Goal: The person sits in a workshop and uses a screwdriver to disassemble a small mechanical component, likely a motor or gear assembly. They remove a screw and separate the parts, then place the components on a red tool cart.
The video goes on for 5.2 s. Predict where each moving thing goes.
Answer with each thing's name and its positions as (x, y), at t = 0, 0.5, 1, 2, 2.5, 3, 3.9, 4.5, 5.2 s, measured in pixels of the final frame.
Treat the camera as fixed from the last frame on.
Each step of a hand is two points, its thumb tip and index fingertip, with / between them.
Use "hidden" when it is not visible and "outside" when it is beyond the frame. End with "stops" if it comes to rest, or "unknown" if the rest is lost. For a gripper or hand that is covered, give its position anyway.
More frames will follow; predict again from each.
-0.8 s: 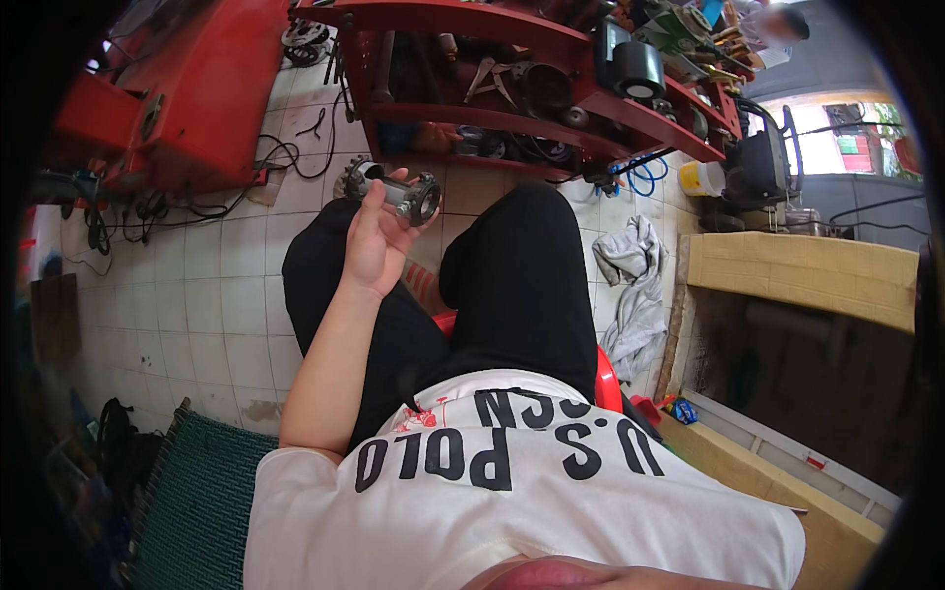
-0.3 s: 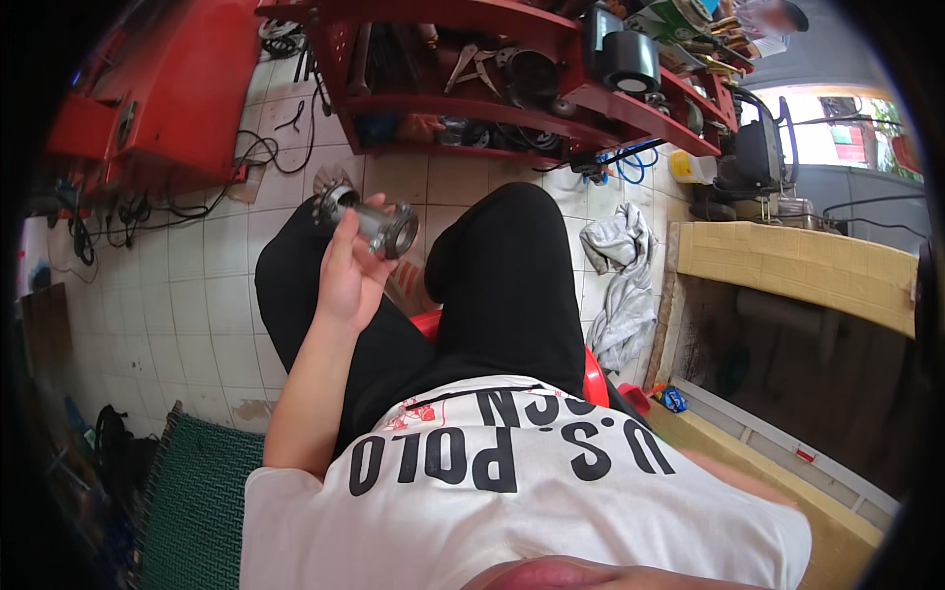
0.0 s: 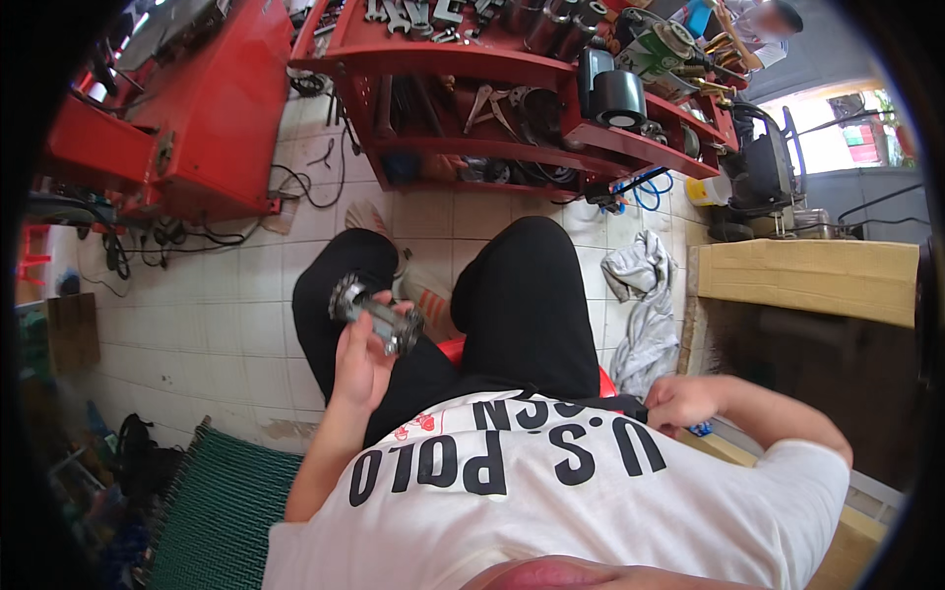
metal cylindrical gear assembly: (375, 314) (296, 437) (338, 276) (378, 212) (406, 204) (399, 206) (370, 206) stops
left hand: (356, 311)/(383, 296) (278, 440)/(295, 411) (315, 275)/(335, 236) (401, 210)/(378, 208) (430, 211)/(402, 207) (426, 210)/(398, 209) (394, 203)/(371, 204) (402, 203)/(378, 206) (400, 200)/(374, 198)
right hand: (646, 428)/(664, 436) (415, 430)/(438, 414) (447, 396)/(452, 369) (435, 235)/(438, 234) (439, 228)/(439, 242) (428, 293)/(443, 293) (410, 202)/(413, 224) (413, 226)/(417, 230) (413, 224)/(421, 224)

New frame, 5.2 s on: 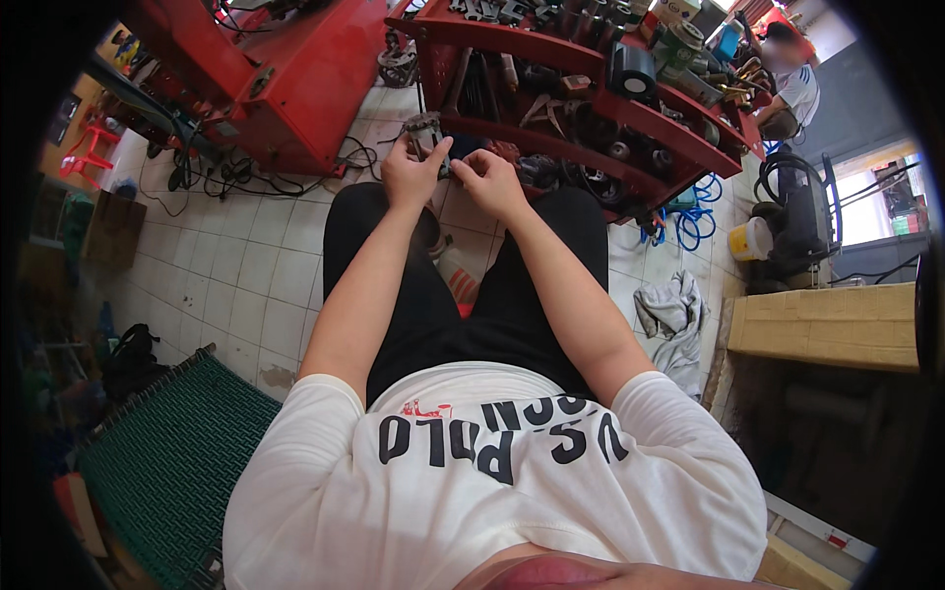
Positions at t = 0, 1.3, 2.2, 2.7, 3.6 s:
metal cylindrical gear assembly: (428, 145) (446, 159) stops
left hand: (449, 142)/(428, 141) (448, 159)/(455, 162) (443, 157)/(441, 152) stops
right hand: (456, 166)/(463, 173) (468, 157)/(466, 153) (467, 154)/(468, 155) (464, 158)/(468, 160) (467, 160)/(473, 166)

